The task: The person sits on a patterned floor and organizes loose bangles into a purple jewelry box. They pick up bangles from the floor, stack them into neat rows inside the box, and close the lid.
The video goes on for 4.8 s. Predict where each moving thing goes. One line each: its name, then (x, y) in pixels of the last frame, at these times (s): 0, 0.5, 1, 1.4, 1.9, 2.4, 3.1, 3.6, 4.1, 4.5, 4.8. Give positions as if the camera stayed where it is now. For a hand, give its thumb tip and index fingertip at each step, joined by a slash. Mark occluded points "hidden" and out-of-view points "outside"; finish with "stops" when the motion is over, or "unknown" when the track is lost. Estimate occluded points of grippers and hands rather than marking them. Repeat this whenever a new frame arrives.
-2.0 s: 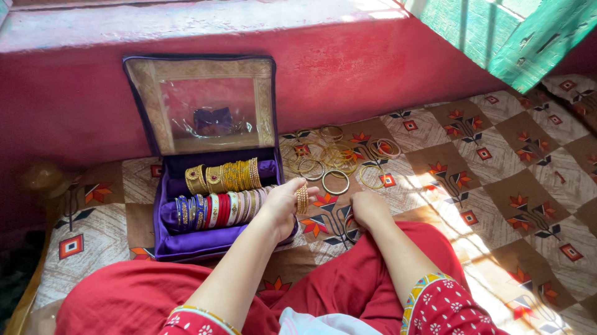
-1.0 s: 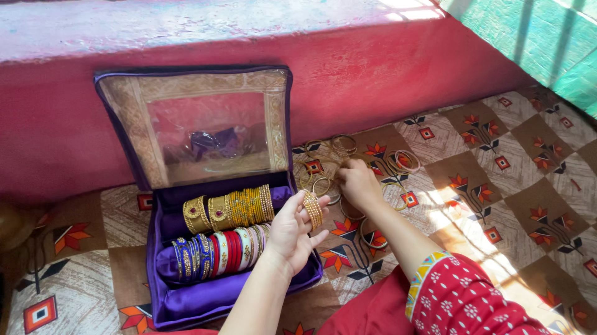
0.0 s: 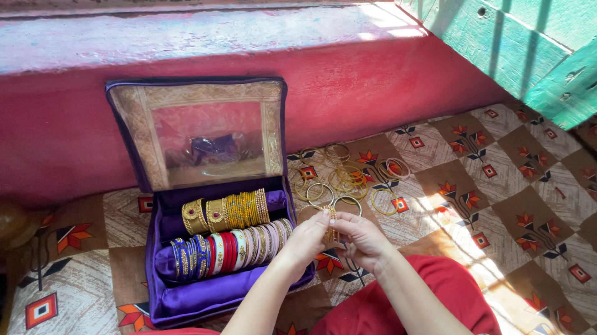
stack of gold beaded bangles: (330, 224) (336, 227) (316, 190) (271, 187) (266, 192) (266, 199) (265, 208) stops
gold metal bangle: (337, 152) (337, 152) (337, 152) (337, 152) (337, 152) (337, 152) (337, 152) (337, 152) (349, 207) (362, 203) (381, 206)
left hand: (326, 211)/(339, 213) (271, 206)/(276, 185) (266, 205)/(258, 180) (267, 203)/(254, 179) (259, 206)/(254, 179) (279, 208)/(274, 181) (309, 208)/(310, 189) (325, 219)/(325, 204) (329, 217)/(317, 197) (325, 221)/(322, 213) (320, 219)/(317, 202)
right hand: (331, 221)/(327, 218) (334, 227)/(331, 220) (315, 205)/(313, 190) (276, 199)/(271, 182) (277, 198)/(276, 170) (280, 203)/(277, 175) (314, 192)/(312, 183) (338, 173)/(341, 164) (356, 214)/(352, 213) (373, 214)/(371, 212) (373, 221)/(380, 219)

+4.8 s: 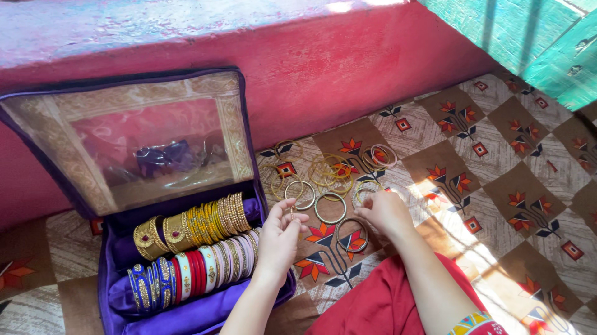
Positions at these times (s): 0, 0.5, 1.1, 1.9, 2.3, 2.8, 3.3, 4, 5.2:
thick stack of yellow bangles: (331, 171) (331, 171) (331, 171) (308, 222) (304, 219) (299, 221) (297, 219) (296, 218) (289, 216)
gold metal bangle: (367, 196) (359, 207) stops
left hand: (298, 220)/(295, 200) (296, 220)/(294, 201) (299, 212)/(293, 197) (290, 207)/(291, 196) (281, 206)/(287, 196) (276, 205)/(285, 195) (277, 205)/(284, 195) (272, 205)/(280, 194) (264, 205)/(273, 195)
right hand: (359, 213)/(366, 210) (375, 182)/(372, 169) (342, 209)/(338, 206) (374, 178)/(378, 174) (327, 200)/(326, 192) (338, 185)/(338, 177) (323, 208)/(321, 202) (331, 194)/(329, 190) (304, 204)/(296, 191)

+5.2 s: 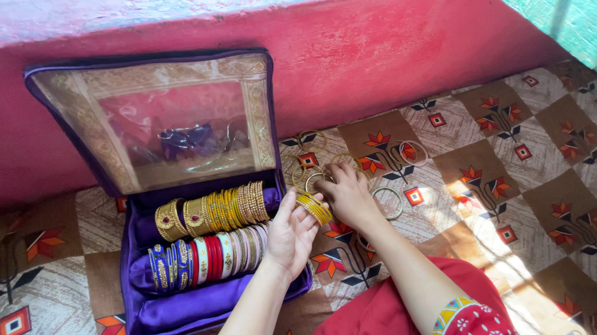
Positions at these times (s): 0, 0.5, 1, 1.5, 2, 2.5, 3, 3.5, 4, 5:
thick stack of yellow bangles: (313, 207) (313, 208) (313, 214) (312, 210) (314, 213) (316, 202) (332, 230) (329, 221) (336, 219) (254, 193)
purple roll with gold and yellow bangles: (211, 212) (211, 212) (211, 212) (211, 212) (211, 212) (211, 212) (211, 212) (205, 211) (203, 210) (198, 207)
left hand: (289, 195)/(298, 185) (288, 195)/(297, 185) (289, 196)/(295, 185) (290, 195)/(298, 185) (292, 195)/(296, 185) (308, 196)/(303, 180) (324, 213)/(307, 200) (258, 211)/(260, 188) (257, 212)/(248, 182) (253, 204)/(239, 176)
right hand: (329, 197)/(321, 183) (340, 203)/(336, 198) (352, 176)/(353, 171) (362, 177)/(362, 171) (361, 169)/(364, 168) (325, 209)/(322, 190) (324, 220)/(320, 193) (329, 214)/(323, 196) (331, 214)/(325, 194) (270, 193)/(256, 156)

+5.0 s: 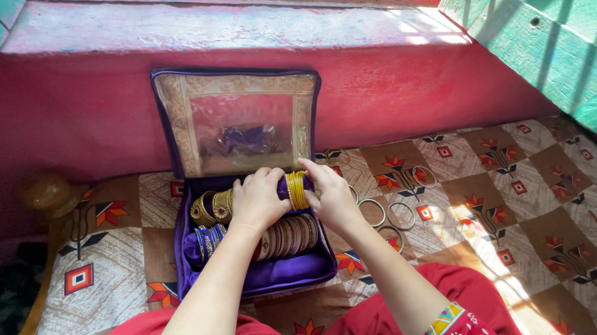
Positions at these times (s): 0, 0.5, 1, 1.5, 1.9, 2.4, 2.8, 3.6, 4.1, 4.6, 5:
small bunch of thin yellow bangles: (328, 170) (328, 170) (328, 170) (328, 170) (328, 170) (328, 170) (328, 170) (328, 170) (328, 170) (351, 190) (370, 207)
purple roll with gold and yellow bangles: (247, 197) (254, 202) (251, 202) (252, 201) (255, 201) (250, 199) (252, 201) (251, 202) (261, 201) stops
purple jewelry box lid with clear window: (240, 124) (240, 124) (240, 124) (240, 124) (240, 124) (240, 124) (240, 124) (240, 124) (240, 124) (255, 159) (240, 127)
left hand: (290, 201)/(281, 176) (226, 185)/(232, 167) (211, 212)/(205, 195) (204, 205)/(205, 174) (206, 215)/(212, 180) (212, 212)/(206, 156) (226, 204)/(197, 161) (285, 205)/(287, 180) (318, 193)/(327, 181) (286, 165)/(269, 134) (266, 143)/(235, 95)
right hand: (308, 192)/(302, 160) (312, 200)/(299, 174) (309, 192)/(300, 182) (309, 193)/(297, 178) (312, 193)/(299, 177) (304, 193)/(296, 178) (312, 203)/(293, 175) (300, 207)/(286, 179) (343, 172)/(340, 166) (330, 170)/(337, 167) (372, 207)/(369, 202)

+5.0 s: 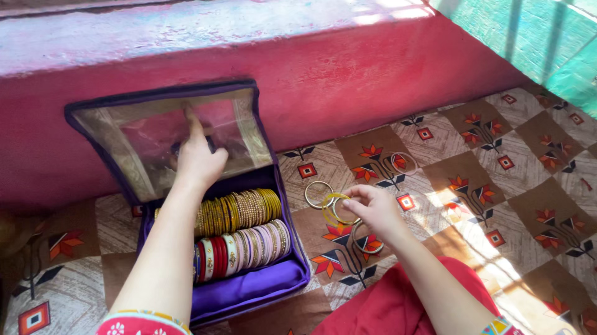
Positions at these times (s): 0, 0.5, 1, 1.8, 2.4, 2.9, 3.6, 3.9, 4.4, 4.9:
small bunch of thin yellow bangles: (340, 208) (363, 212) (338, 224) (324, 257) (328, 237) (331, 243) (328, 233) (327, 233) (295, 194) (264, 199)
pale pink bangle: (403, 163) (403, 163) (403, 163) (375, 169) (355, 202) (333, 240) (331, 230) (331, 230) (300, 191) (272, 194)
purple roll with gold and yellow bangles: (219, 215) (219, 215) (219, 215) (219, 215) (219, 215) (218, 219) (211, 218) (212, 217) (208, 215) (204, 214)
left hand: (223, 152)/(180, 104) (355, 213)/(341, 182) (336, 211)/(316, 195) (316, 231)/(302, 221) (318, 215)/(307, 204) (267, 190)/(269, 186) (268, 216)/(259, 203) (273, 211)/(263, 187) (266, 215)/(261, 188) (266, 210)/(260, 182)
right hand: (347, 204)/(346, 199) (367, 209)/(360, 205) (395, 174)/(395, 162) (375, 184)/(379, 180) (329, 226)/(319, 222) (327, 233)/(321, 228) (332, 230)/(328, 233) (334, 230)/(330, 233) (300, 207)/(295, 201) (277, 206)/(274, 190)

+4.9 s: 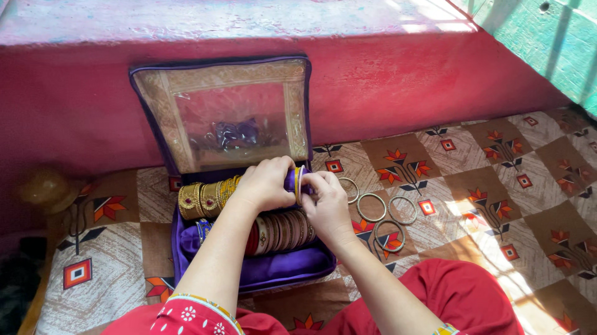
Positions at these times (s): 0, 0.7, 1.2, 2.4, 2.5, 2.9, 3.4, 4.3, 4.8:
pale pink bangle: (302, 183) hidden hidden hidden hidden hidden hidden hidden (307, 196)
gold metal bangle: (345, 191) (345, 191) (345, 191) (353, 224) (350, 227) (358, 238) (360, 239) (367, 239) (367, 239)
gold metal bangle: (371, 207) (371, 207) (371, 207) (371, 207) (364, 208) (375, 201) (360, 238) (365, 237) (366, 238)
gold metal bangle: (389, 235) (389, 235) (389, 235) (389, 235) (389, 235) (389, 235) (384, 243) (366, 238) (366, 239)
gold metal bangle: (402, 210) (402, 210) (399, 211) (359, 227) (356, 227) (363, 239) (365, 241) stops
left hand: (295, 197)/(291, 171) (298, 203)/(294, 168) (322, 199)/(320, 195) (343, 208)/(344, 206) (342, 210)/(336, 205) (350, 216)/(343, 210) (361, 213)/(345, 204) (313, 216)/(312, 203) (293, 223)/(294, 207)
right hand: (305, 195)/(305, 180) (297, 201)/(299, 171) (392, 212)/(388, 205) (374, 210)/(371, 200) (373, 202)/(377, 191) (382, 195)/(384, 192) (388, 222)/(387, 218) (367, 232)/(361, 229) (364, 232)/(360, 229)

